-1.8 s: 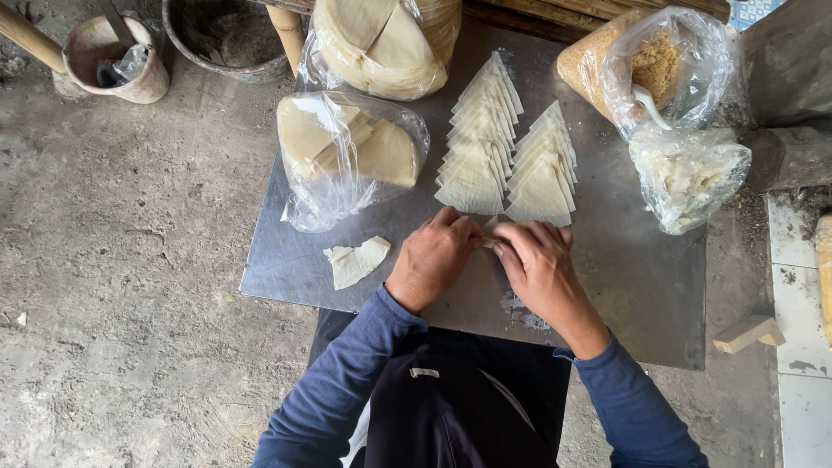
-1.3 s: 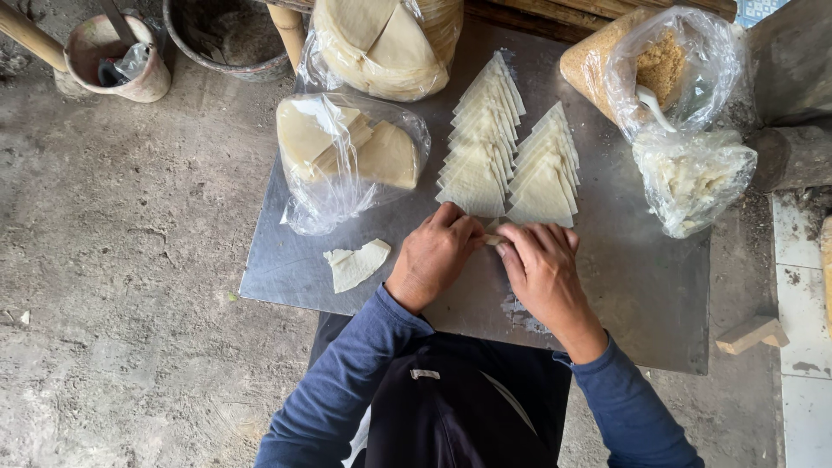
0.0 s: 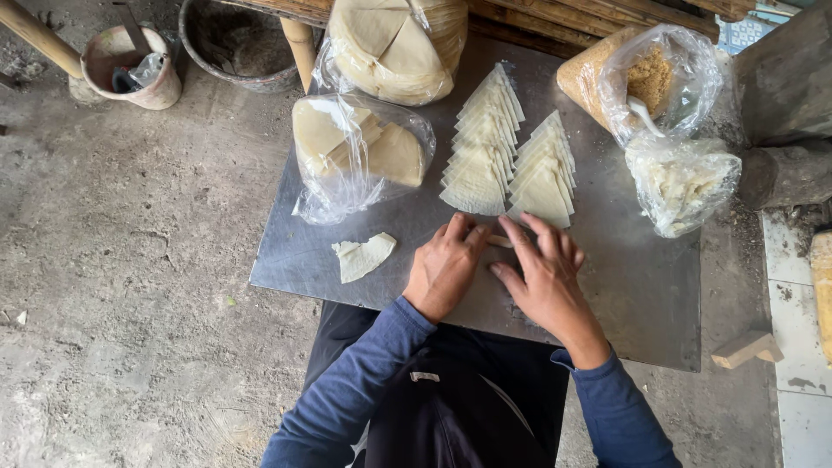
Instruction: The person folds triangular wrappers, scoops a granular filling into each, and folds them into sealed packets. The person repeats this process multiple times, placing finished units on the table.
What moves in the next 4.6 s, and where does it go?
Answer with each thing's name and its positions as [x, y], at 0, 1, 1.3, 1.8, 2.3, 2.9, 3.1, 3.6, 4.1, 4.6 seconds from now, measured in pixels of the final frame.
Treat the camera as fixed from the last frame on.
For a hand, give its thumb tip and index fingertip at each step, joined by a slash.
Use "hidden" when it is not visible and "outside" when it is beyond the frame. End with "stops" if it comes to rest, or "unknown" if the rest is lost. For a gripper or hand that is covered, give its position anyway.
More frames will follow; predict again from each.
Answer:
triangular pastry wrapper: [541, 200] [541, 200] [541, 200] [535, 192] [564, 181] [512, 212] [505, 222] [495, 252] stops
left hand: [477, 247]/[484, 228] [460, 225]/[464, 210] [467, 229]/[470, 215] [471, 238]/[474, 227] [475, 239]/[475, 229] [478, 240]/[481, 228] [479, 249]/[481, 231] [477, 259]/[468, 241] [470, 261]/[466, 245] [467, 265]/[460, 259]
right hand: [494, 268]/[504, 220] [483, 322]/[487, 311] [470, 384]/[464, 362] [536, 228]/[531, 217] [586, 180]/[584, 184] [511, 245]/[513, 235] [504, 260]/[504, 247] [539, 237]/[536, 223] [552, 190]/[549, 170] [645, 141]/[659, 118]

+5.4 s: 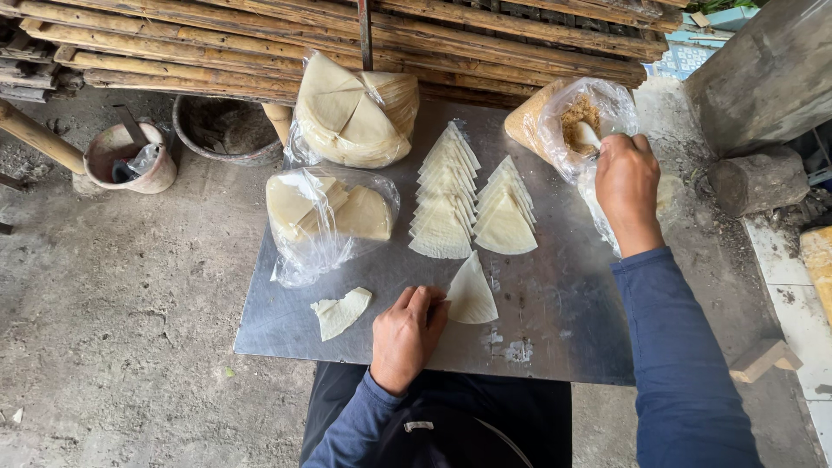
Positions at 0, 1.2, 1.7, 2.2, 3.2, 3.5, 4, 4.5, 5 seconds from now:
white plastic spoon: [590, 137] [496, 289] [479, 304] [494, 304] [584, 148] stops
left hand: [446, 304]/[439, 297] [439, 307]/[432, 299] [438, 308]/[433, 299] [439, 306]/[433, 299] [444, 311]/[442, 297] [452, 311]/[446, 294] [453, 313]/[449, 295] [456, 317]/[459, 308] [456, 319]/[458, 305]
right hand: [607, 149]/[608, 148] [540, 293]/[531, 287] [524, 325]/[516, 311] [531, 327]/[528, 316] [502, 324]/[498, 307] [494, 322]/[490, 311] [500, 322]/[498, 309] [494, 315]/[491, 307] [476, 319]/[472, 300]

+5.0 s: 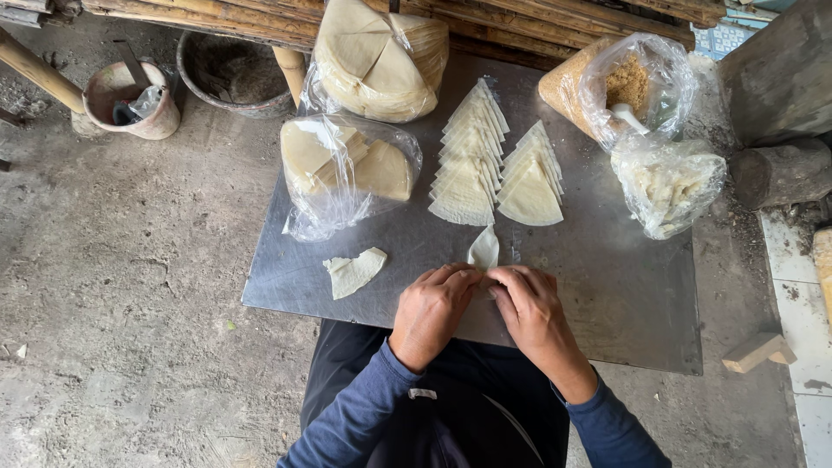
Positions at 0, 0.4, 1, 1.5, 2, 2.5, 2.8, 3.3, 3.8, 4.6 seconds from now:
triangular pastry wrapper: [484, 257] [483, 258] [483, 257] [482, 257] [487, 252] [487, 250] [489, 248] [486, 241] stops
left hand: [473, 289]/[476, 275] [477, 300]/[477, 280] [470, 293]/[475, 277] [481, 304]/[478, 274] [478, 266]/[480, 256] [481, 257]/[481, 248] [480, 254]/[473, 243] [476, 263]/[474, 257] [482, 257]/[477, 247] [479, 241]/[473, 235]
right hand: [493, 291]/[491, 271] [492, 302]/[489, 284] [489, 303]/[488, 284] [497, 284]/[491, 272] [493, 265]/[493, 261] [495, 264]/[495, 255] [491, 274]/[489, 262] [492, 266]/[493, 255] [489, 263]/[489, 252] [490, 255]/[490, 246]

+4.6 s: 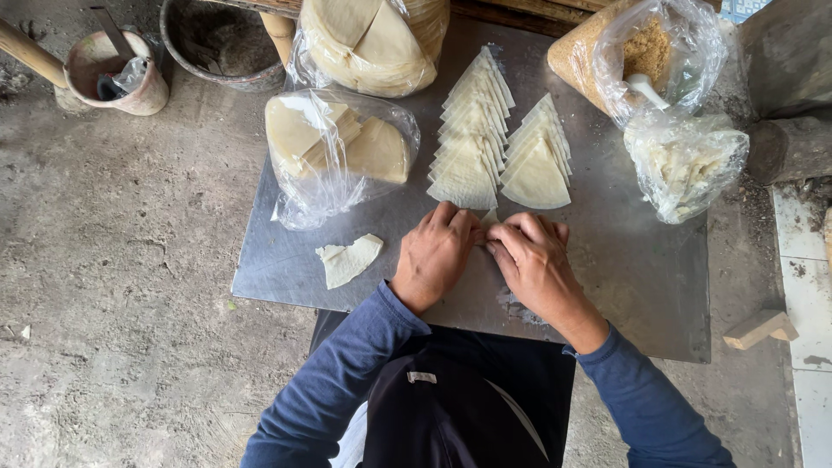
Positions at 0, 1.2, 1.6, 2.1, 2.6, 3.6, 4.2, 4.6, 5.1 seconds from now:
triangular pastry wrapper: [489, 227] [485, 222] [487, 260] [482, 235] [482, 236] hidden hidden hidden hidden
left hand: [479, 234]/[472, 227] [472, 234]/[471, 226] [467, 269]/[479, 253] [465, 246]/[466, 219] [460, 242]/[460, 221] stops
right hand: [490, 249]/[490, 239] [489, 236]/[492, 223] [489, 278]/[491, 261] [476, 262]/[493, 202] [493, 245]/[496, 232] [477, 367]/[469, 360] [527, 213]/[529, 197] [521, 210]/[523, 197] [560, 172]/[560, 172]

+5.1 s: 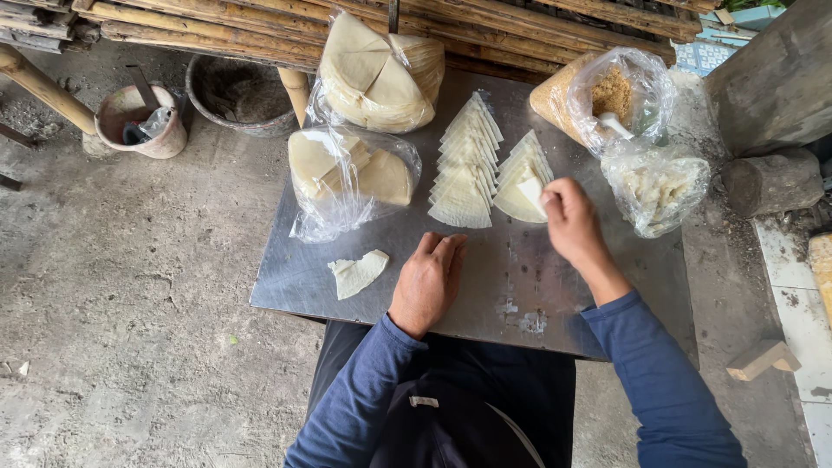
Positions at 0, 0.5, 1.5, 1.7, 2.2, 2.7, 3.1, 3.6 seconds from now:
triangular pastry wrapper: [532, 194] [596, 181] [492, 262] stops
white plastic spoon: [615, 126] [615, 126] [613, 125] [609, 127] [621, 112] [623, 122] [637, 121] [554, 234]
right hand: [548, 195]/[548, 195] [609, 169]/[603, 170] [620, 158]/[625, 136] [619, 151]/[613, 136] [640, 121]/[641, 120] [645, 128]/[644, 127] [671, 130]/[668, 129] [595, 246]/[591, 239]

